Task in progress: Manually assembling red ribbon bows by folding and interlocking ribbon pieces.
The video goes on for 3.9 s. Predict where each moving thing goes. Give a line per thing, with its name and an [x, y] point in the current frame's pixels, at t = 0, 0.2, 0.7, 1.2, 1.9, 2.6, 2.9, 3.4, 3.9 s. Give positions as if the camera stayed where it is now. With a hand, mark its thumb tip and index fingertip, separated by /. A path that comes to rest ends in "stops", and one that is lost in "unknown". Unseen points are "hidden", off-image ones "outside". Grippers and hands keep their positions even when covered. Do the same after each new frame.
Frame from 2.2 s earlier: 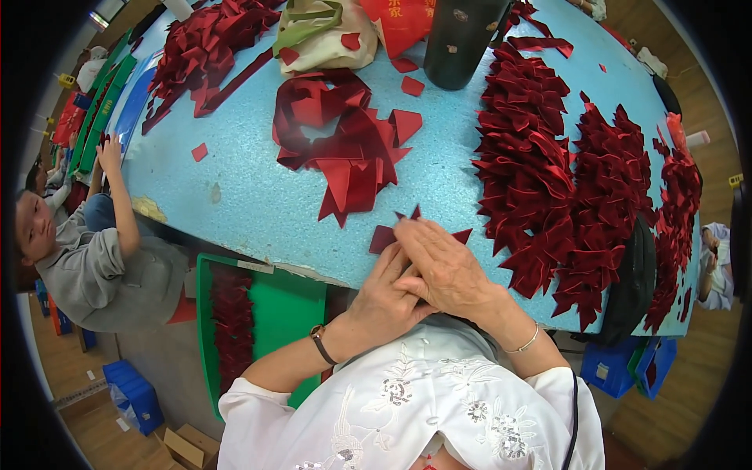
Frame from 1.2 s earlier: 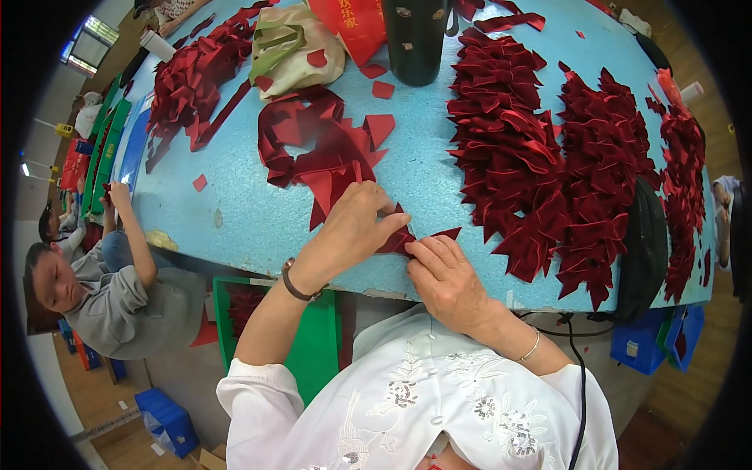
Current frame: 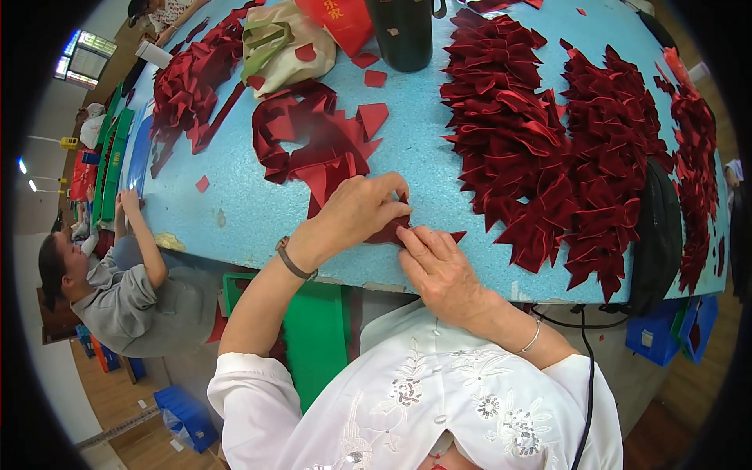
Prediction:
left hand: [405, 207]/[397, 199] [406, 202]/[397, 190] [378, 225]/[390, 210] [383, 251]/[400, 219] [352, 244]/[365, 230] [359, 246]/[359, 234] [357, 251]/[359, 242] [361, 240]/[363, 233] [359, 254]/[365, 246]

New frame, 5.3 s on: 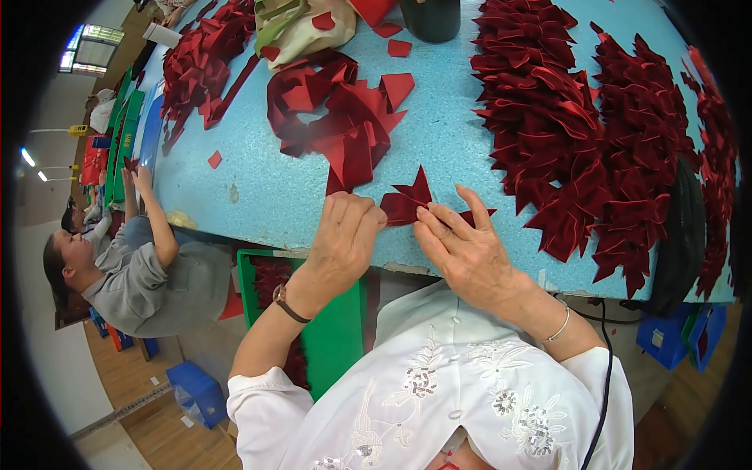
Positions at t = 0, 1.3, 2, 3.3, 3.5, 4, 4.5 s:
dark red ribbon bow: [418, 207] [416, 207] [416, 208] [415, 201] [430, 208] [438, 207] [436, 203]
left hand: [374, 226]/[379, 215] [383, 241]/[405, 212] [391, 216]/[395, 201] [421, 172]/[425, 174] [434, 169]/[431, 166] [452, 180]/[432, 180] [453, 174]/[433, 174]

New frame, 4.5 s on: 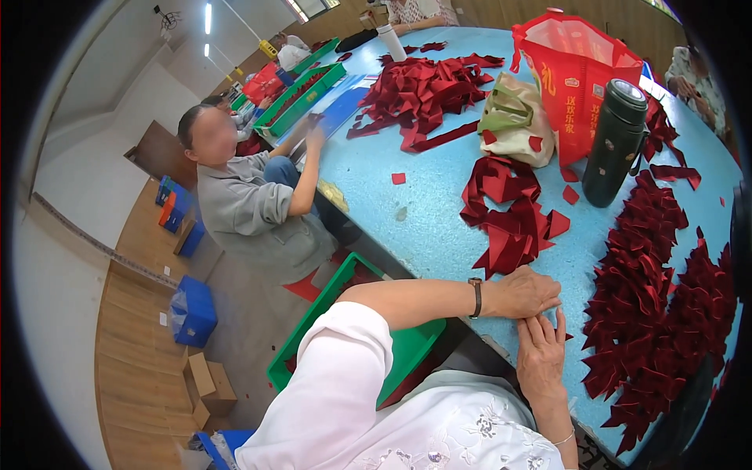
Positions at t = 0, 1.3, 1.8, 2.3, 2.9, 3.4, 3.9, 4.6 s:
dark red ribbon bow: [538, 315] [536, 320] [537, 321] [538, 326] [536, 332] [533, 322] [536, 331] [535, 328]
left hand: [556, 303]/[544, 296] [554, 308]/[543, 303] [555, 306]/[544, 301] [555, 306]/[545, 300] [553, 311]/[545, 305] [553, 281]/[547, 279] [535, 326]/[532, 320] [535, 330]/[531, 322]
right hand: [527, 340]/[524, 319] [524, 349]/[524, 326] [521, 349]/[524, 327] [514, 354]/[526, 326] [534, 350]/[540, 337] [588, 357]/[590, 351] [557, 332]/[552, 326] [575, 343]/[582, 334]

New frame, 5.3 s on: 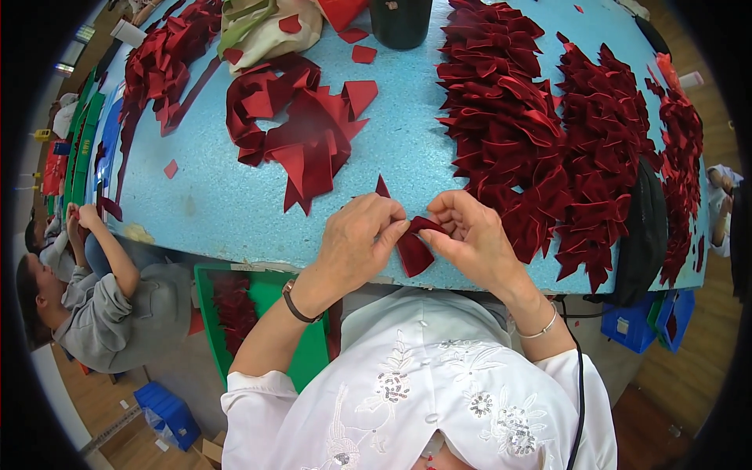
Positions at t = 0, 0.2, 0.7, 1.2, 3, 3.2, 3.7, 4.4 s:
left hand: [404, 222]/[396, 217] [404, 225]/[395, 219] [404, 228]/[410, 218] [403, 229]/[416, 215] [404, 225]/[409, 214] [406, 224]/[411, 214] [406, 228]/[408, 220] [409, 252]/[414, 216]
right hand: [426, 231]/[432, 208] [426, 223]/[432, 197] [435, 223]/[443, 184] [469, 213]/[477, 182] [422, 250]/[421, 233] [409, 262]/[411, 249] [419, 263]/[416, 255] [445, 264]/[443, 255]

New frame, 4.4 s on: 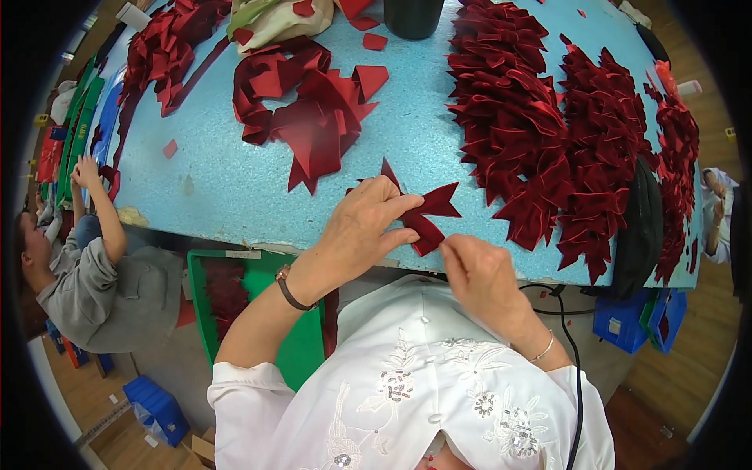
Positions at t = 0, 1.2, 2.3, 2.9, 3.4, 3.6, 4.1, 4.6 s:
dark red ribbon bow: [412, 209] [409, 207] [412, 224] [430, 230] [445, 275] [433, 274] [420, 276] [422, 276]
left hand: [413, 237]/[419, 200] [404, 213]/[405, 181] [408, 217]/[379, 207] [433, 224]/[424, 223] [442, 275]/[439, 273] [435, 278]/[434, 274] [417, 271]/[419, 267] [421, 276]/[421, 265]
right hand: [449, 250]/[448, 240] [417, 180]/[415, 191] [450, 267]/[450, 263] [483, 238]/[479, 232] [463, 219]/[457, 193] [437, 250]/[432, 235] [424, 244]/[420, 240] [424, 238]/[420, 234]

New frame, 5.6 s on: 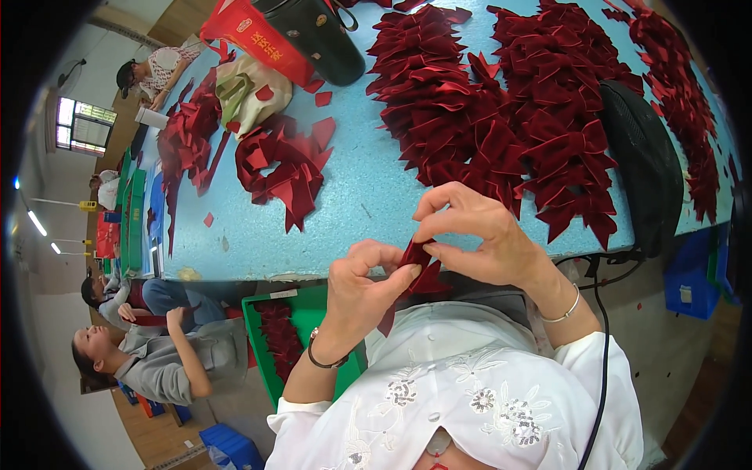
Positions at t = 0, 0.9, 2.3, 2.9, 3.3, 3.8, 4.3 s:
dark red ribbon bow: [417, 270] [410, 276] [403, 294] [386, 278] [402, 274] [405, 277] [393, 274]
left hand: [409, 271]/[404, 265] [407, 271]/[398, 274] [400, 289]/[394, 286] [380, 266]/[376, 264] [403, 275]/[402, 257] [403, 274]/[406, 260] [391, 269]/[396, 265]
right hand: [433, 255]/[424, 239] [423, 266]/[418, 263] [390, 256]/[400, 258] [412, 236]/[413, 238] [405, 260]/[399, 252] [403, 245]/[396, 249] [432, 196]/[423, 201]

